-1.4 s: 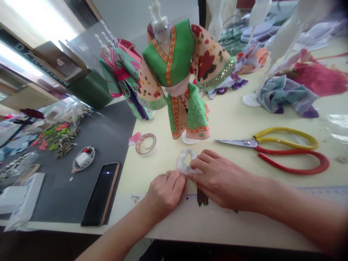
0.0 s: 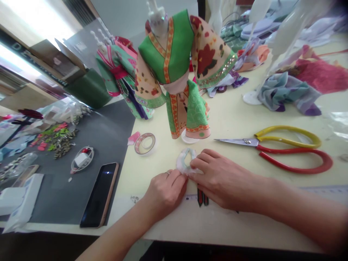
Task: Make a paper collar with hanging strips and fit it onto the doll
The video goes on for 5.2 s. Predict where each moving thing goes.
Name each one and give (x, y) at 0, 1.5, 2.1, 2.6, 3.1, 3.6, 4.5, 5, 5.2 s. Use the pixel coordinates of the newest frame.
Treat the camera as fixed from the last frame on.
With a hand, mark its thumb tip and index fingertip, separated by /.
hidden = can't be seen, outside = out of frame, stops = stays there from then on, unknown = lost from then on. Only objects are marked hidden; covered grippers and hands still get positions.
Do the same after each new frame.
red and green pointed strip with pale back: (200, 197) (200, 197) (200, 197) (200, 197) (200, 197) (200, 197) (200, 197) (200, 185) (200, 183)
left hand: (184, 179)/(186, 181) (184, 203)/(187, 189) (188, 209)/(187, 183) (187, 207)/(187, 180) (191, 204)/(190, 182) (187, 212)/(186, 204) (196, 213)/(197, 210) (208, 203)/(205, 209) (205, 199)/(204, 207)
right hand: (199, 183)/(195, 182) (195, 182)/(185, 177) (195, 182)/(188, 177) (197, 173)/(191, 173) (198, 168)/(192, 168) (197, 176)/(193, 175) (202, 164)/(194, 164) (203, 163)/(199, 163) (204, 162)/(199, 164)

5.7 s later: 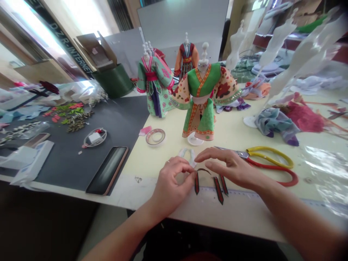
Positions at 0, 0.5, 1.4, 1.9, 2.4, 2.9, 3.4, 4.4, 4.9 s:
red and green pointed strip with pale back: (203, 170) (195, 172) hidden hidden hidden (187, 178) (186, 178) (174, 162) (165, 167)
left hand: (192, 172)/(195, 177) (188, 174)/(190, 181) (197, 183)/(199, 182) (196, 184)/(200, 185) (173, 176)/(173, 181) (185, 178)/(184, 183) (190, 181)/(192, 174) (170, 164)/(171, 166) (168, 164)/(170, 167)
right hand: (205, 162)/(197, 163) (202, 171)/(200, 176) (202, 179)/(204, 186) (201, 180)/(206, 189) (200, 168)/(199, 175) (194, 177)/(190, 180) (195, 177)/(191, 182) (199, 168)/(198, 171) (193, 183)/(189, 184)

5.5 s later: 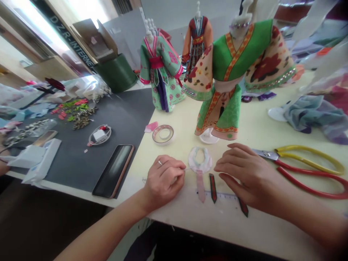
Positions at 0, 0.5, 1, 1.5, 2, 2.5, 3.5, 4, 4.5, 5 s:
red and green pointed strip with pale back: hidden hidden (177, 178) (177, 178) (182, 187) (182, 181) (180, 182) stops
red and green pointed strip with pale back: (213, 188) (213, 185) (213, 182) (218, 185) (224, 189) (212, 200) (208, 221) (189, 198) (197, 205) (203, 205)
left hand: (181, 171)/(183, 177) (170, 171)/(172, 175) (174, 180)/(171, 181) (171, 181)/(174, 183) (178, 189)/(177, 188) (178, 185)/(180, 188) (207, 215)/(206, 223) (191, 203)/(187, 209) (199, 205)/(198, 217) (190, 201)/(193, 195)
right hand: (222, 175)/(216, 177) (217, 200)/(219, 208) (220, 189)/(222, 196) (229, 190)/(231, 196) (232, 195)/(232, 197) (220, 204)/(221, 209) (219, 232)/(214, 239) (206, 216)/(196, 203) (216, 220)/(207, 210) (203, 212)/(206, 223)

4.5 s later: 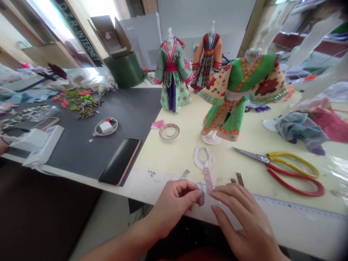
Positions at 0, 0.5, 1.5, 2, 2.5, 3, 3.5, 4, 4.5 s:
red and green pointed strip with pale back: (201, 193) (206, 193) (205, 181) (203, 169) (205, 169) (205, 169) (205, 169) (204, 170) (203, 171)
left hand: (203, 191)/(201, 202) (195, 189)/(196, 185) (197, 184)/(201, 178) (196, 174)/(201, 170) stops
right hand: (217, 204)/(210, 195) (206, 198)/(207, 208) (204, 190)/(204, 192) (206, 187)/(196, 185) (208, 187)/(199, 185) (208, 186)/(199, 184) (208, 185)/(198, 185) (207, 186)/(199, 187) (206, 189)/(197, 188)

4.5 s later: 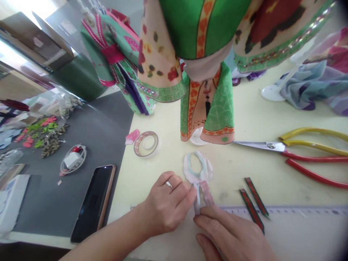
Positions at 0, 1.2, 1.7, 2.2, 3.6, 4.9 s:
red and green pointed strip with pale back: hidden hidden hidden hidden (178, 208) outside
left hand: (188, 199)/(196, 191) (190, 198)/(197, 188) (190, 201)/(199, 187) (186, 199)/(198, 190) (168, 215)/(170, 223) (188, 259)/outside
right hand: (207, 228)/(196, 227) (206, 227)/(196, 228) (206, 224)/(196, 227) (220, 246)/(206, 242) (216, 230)/(204, 216) outside

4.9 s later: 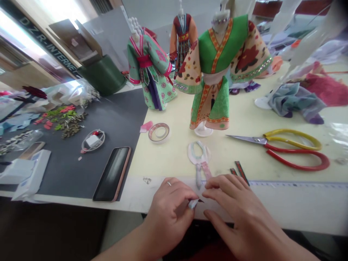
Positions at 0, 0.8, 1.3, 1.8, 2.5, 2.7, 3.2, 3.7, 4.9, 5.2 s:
red and green pointed strip with pale back: (194, 204) (196, 204) (186, 174) (192, 167) stops
left hand: (190, 201)/(200, 202) (201, 196)/(206, 199) (184, 166)/(189, 170) (189, 170)/(193, 170) (190, 170)/(192, 171) (189, 168)/(192, 168) (189, 165)/(192, 167) (192, 168)/(193, 170) (189, 166)/(191, 168) (189, 166)/(191, 169)
right hand: (210, 203)/(206, 205) (212, 195)/(207, 207) (219, 196)/(209, 197) (210, 186)/(204, 185) (210, 185)/(204, 182) (210, 186)/(202, 180) (208, 186)/(204, 186) stops

